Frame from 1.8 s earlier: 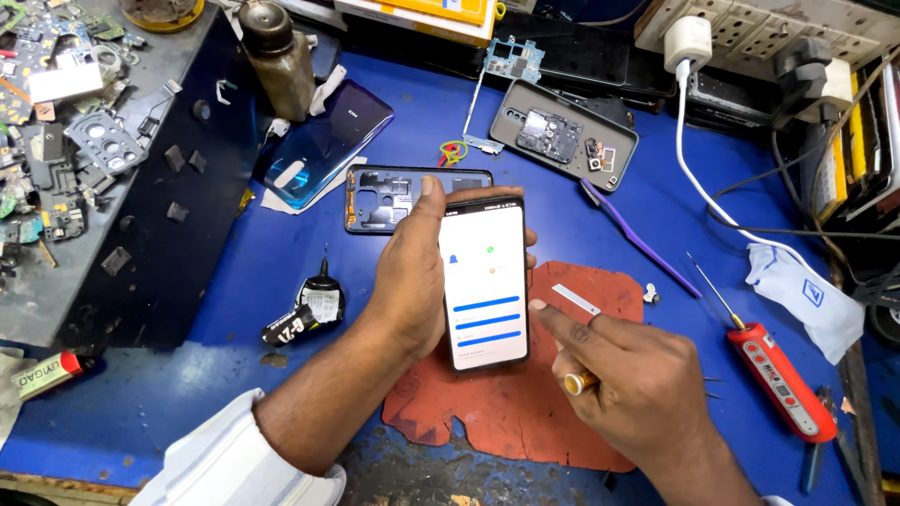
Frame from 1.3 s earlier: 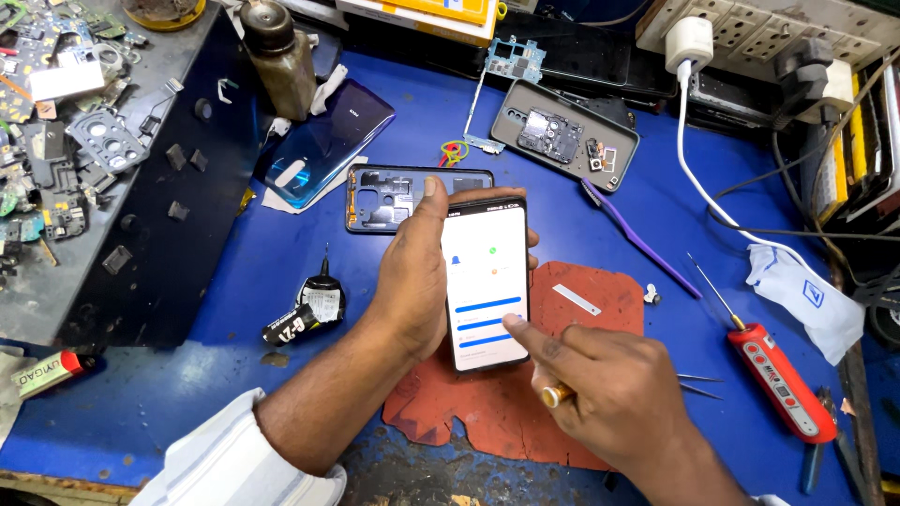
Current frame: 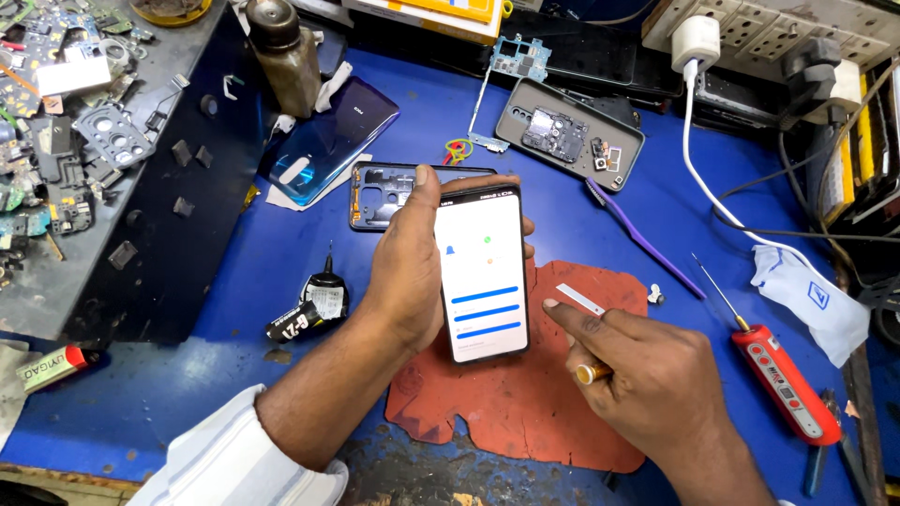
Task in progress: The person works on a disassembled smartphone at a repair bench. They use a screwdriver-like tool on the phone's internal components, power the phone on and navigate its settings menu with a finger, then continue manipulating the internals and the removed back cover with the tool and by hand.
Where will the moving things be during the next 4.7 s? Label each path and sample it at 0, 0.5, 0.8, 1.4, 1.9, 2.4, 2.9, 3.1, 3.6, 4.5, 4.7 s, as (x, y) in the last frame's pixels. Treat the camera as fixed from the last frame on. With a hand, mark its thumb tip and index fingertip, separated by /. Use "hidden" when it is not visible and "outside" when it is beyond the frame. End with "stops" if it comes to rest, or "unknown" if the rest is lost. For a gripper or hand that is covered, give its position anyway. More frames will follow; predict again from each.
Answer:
black smartphone without back cover: (482, 275) (482, 276) (482, 276) (487, 282) (508, 306) (531, 312) (561, 267) stops
gold precision screwdriver: (591, 372) (586, 375) (586, 376) (614, 341) (572, 335) (598, 335) hidden hidden hidden hidden hidden
left hand: (419, 167)/(509, 183) (421, 166)/(511, 183) (422, 166)/(513, 185) (425, 171)/(517, 189) (423, 181)/(543, 196) (430, 181)/(563, 199) (524, 255)/(546, 198) (539, 283)/(540, 192) (534, 294)/(534, 204) (527, 257)/(538, 206) (533, 279)/(536, 200)
right hand: (581, 341)/(553, 303) (578, 346)/(549, 307) (574, 344)/(549, 307) (575, 316)/(565, 295) (584, 347)/(513, 328) (623, 371)/(530, 314) (645, 312)/(556, 311) (637, 301)/(551, 304) (629, 293)/(550, 301) stops

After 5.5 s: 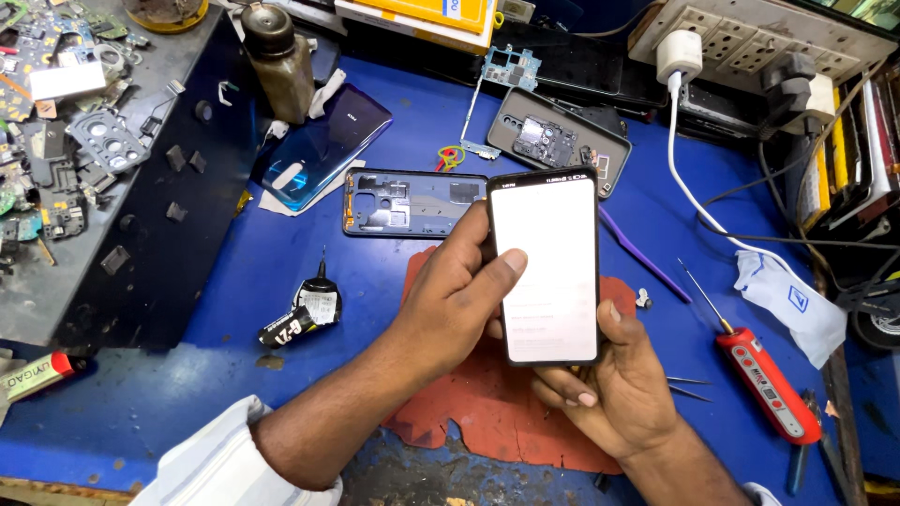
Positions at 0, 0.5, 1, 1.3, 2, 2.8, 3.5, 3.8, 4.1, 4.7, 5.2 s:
black smartphone without back cover: (546, 267) (548, 266) (546, 269) (540, 274) (547, 275) (504, 372) (512, 383) stops
gold precision screwdriver: hidden hidden hidden hidden hidden (585, 426) (667, 339) (556, 216) (500, 170) (509, 165) (567, 314)
left hand: (516, 255)/(530, 207) (534, 310)/(524, 200) (512, 246)/(533, 212) (517, 271)/(525, 213) (473, 226)/(519, 200) (377, 373)/(390, 344) (459, 405)/(461, 328) (469, 404)/(472, 321) (471, 408)/(469, 319) (470, 409)/(470, 320) (469, 414)/(461, 331)
right hand: (612, 300)/(537, 304) (615, 300)/(546, 307) (615, 302)/(536, 302) (608, 305)/(537, 299) (617, 320)/(537, 302) (533, 433)/(529, 360) (706, 331)/(653, 311) (540, 226)/(572, 191) (490, 182)/(514, 142) (495, 174)/(525, 135) (559, 322)/(593, 278)

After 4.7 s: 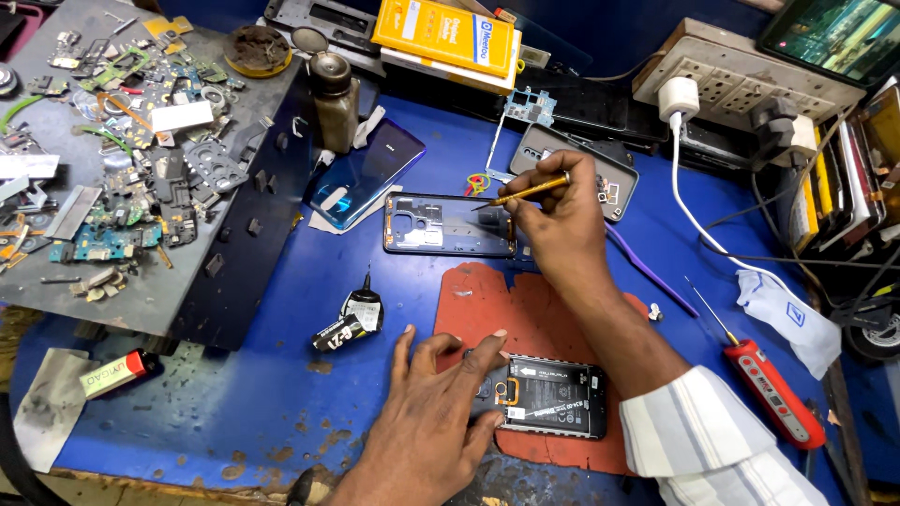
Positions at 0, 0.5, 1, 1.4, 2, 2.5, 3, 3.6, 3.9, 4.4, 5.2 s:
gold precision screwdriver: (526, 191) (584, 329) (570, 335) (569, 336) (553, 357) hidden hidden hidden hidden (541, 364) (534, 362)
left hand: (494, 419)/(494, 334) (494, 424)/(487, 343) (493, 423)/(479, 335) (491, 425)/(477, 335) (489, 422)/(476, 336) (481, 421)/(471, 325) (477, 418)/(470, 322) (481, 417)/(469, 326) (488, 424)/(477, 326) (488, 418)/(479, 323) (498, 429)/(475, 345)
right hand: (513, 199)/(541, 165) (576, 336)/(607, 295) (556, 348)/(585, 307) (553, 351)/(582, 309) (536, 369)/(550, 344) (502, 372)/(508, 347) (501, 364)/(510, 343) (503, 361)/(515, 337) (510, 364)/(514, 340) (507, 363)/(517, 341) (502, 360)/(514, 339)

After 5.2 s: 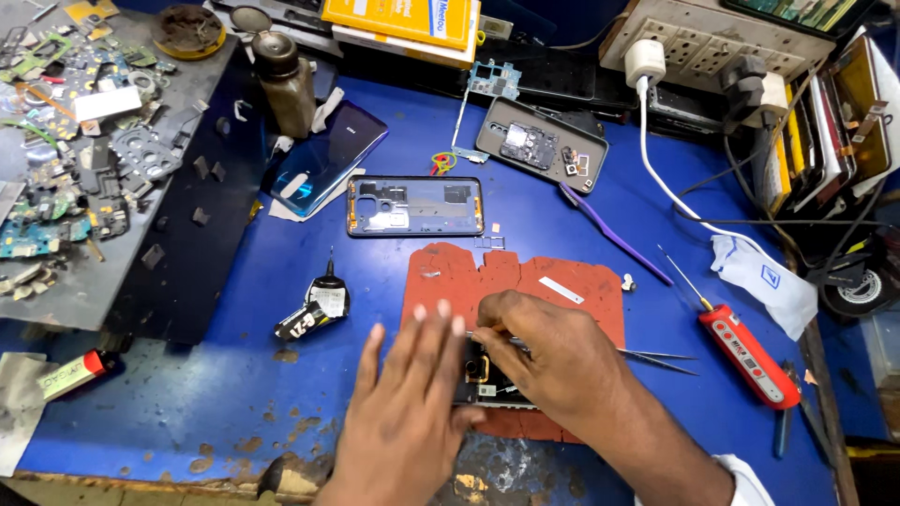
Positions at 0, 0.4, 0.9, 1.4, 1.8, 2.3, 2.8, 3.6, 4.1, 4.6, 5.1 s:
black smartphone without back cover: (499, 371) (498, 372) (495, 373) (498, 371) (501, 370) (504, 371) (504, 372) (501, 371) (503, 368) (500, 365) (510, 347)
gold precision screwdriver: (509, 340) hidden hidden hidden hidden (495, 331) (512, 322) (529, 311) (540, 303) (537, 382) (554, 354)
left hand: (478, 409)/(450, 327) (467, 455)/(459, 393) (461, 451)/(457, 395) (461, 450)/(461, 392) (463, 448)/(463, 393) (466, 452)/(468, 395) (464, 454)/(468, 398) (461, 446)/(465, 396) (459, 443)/(463, 392) (449, 438)/(453, 384) (441, 419)/(457, 376)
right hand: (477, 340)/(488, 318) (474, 342)/(488, 325) (478, 345)/(478, 329) (482, 351)/(480, 326) (484, 341)/(491, 322) (491, 346)/(489, 322) (492, 336)/(500, 315) (473, 345)/(474, 319) (511, 314)/(514, 259) (517, 422)/(515, 352) (530, 396)/(524, 331)

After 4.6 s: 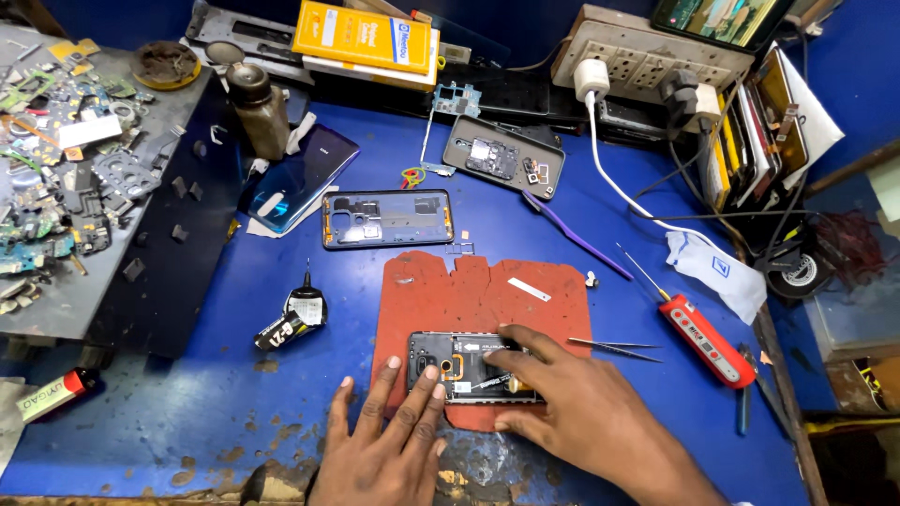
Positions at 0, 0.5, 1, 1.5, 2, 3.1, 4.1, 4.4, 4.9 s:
black smartphone without back cover: (480, 368) (488, 350) (495, 356) stops
gold precision screwdriver: (516, 382) (530, 354) (529, 411) (512, 440) (516, 443) (504, 204) (537, 245) (551, 346) (543, 361)
left hand: (435, 446)/(435, 391) (424, 425)/(438, 381) (414, 430)/(444, 384) (421, 442)/(451, 386) (417, 447)/(449, 390) (425, 439)/(460, 393) (432, 438)/(460, 396) (427, 440)/(459, 394) (424, 440)/(457, 396)
right hand: (499, 422)/(494, 354) (510, 396)/(501, 334) (513, 400)/(497, 380) (506, 423)/(478, 394) (500, 423)/(475, 390) (492, 211)/(514, 183) (524, 260)/(553, 217) (542, 362)/(570, 318) (535, 377)/(555, 335)

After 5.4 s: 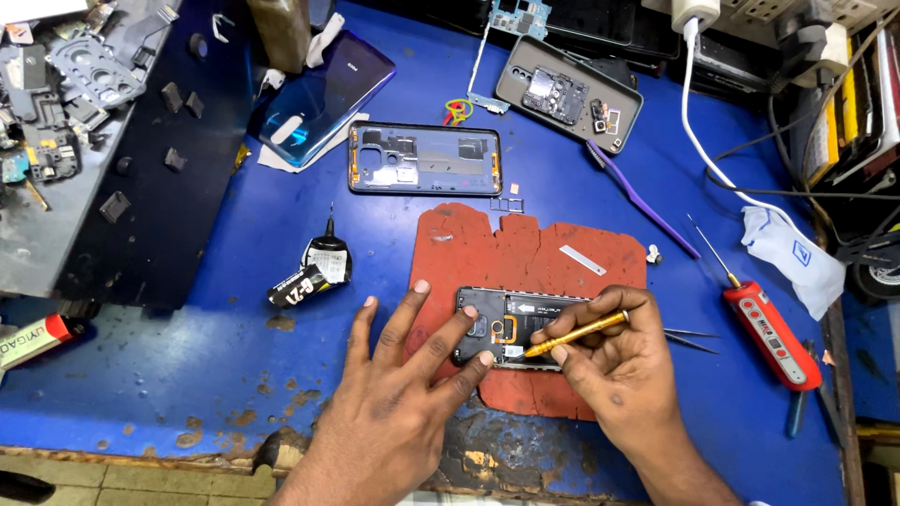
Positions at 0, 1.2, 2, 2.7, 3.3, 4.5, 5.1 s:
gold precision screwdriver: (574, 335) (571, 334) (570, 350) (570, 349) (572, 344) (512, 363) (490, 350)
left hand: (440, 408)/(481, 366) (452, 420)/(486, 376) (442, 413)/(478, 370) (431, 403)/(473, 351) (431, 410)/(475, 363) (432, 413)/(475, 365) (433, 404)/(467, 350)
right hand: (561, 352)/(589, 310) (559, 350)/(588, 310) (560, 366)/(590, 329) (560, 366)/(593, 330) (561, 360)/(595, 327) (522, 389)/(521, 361) (505, 374)/(505, 348)

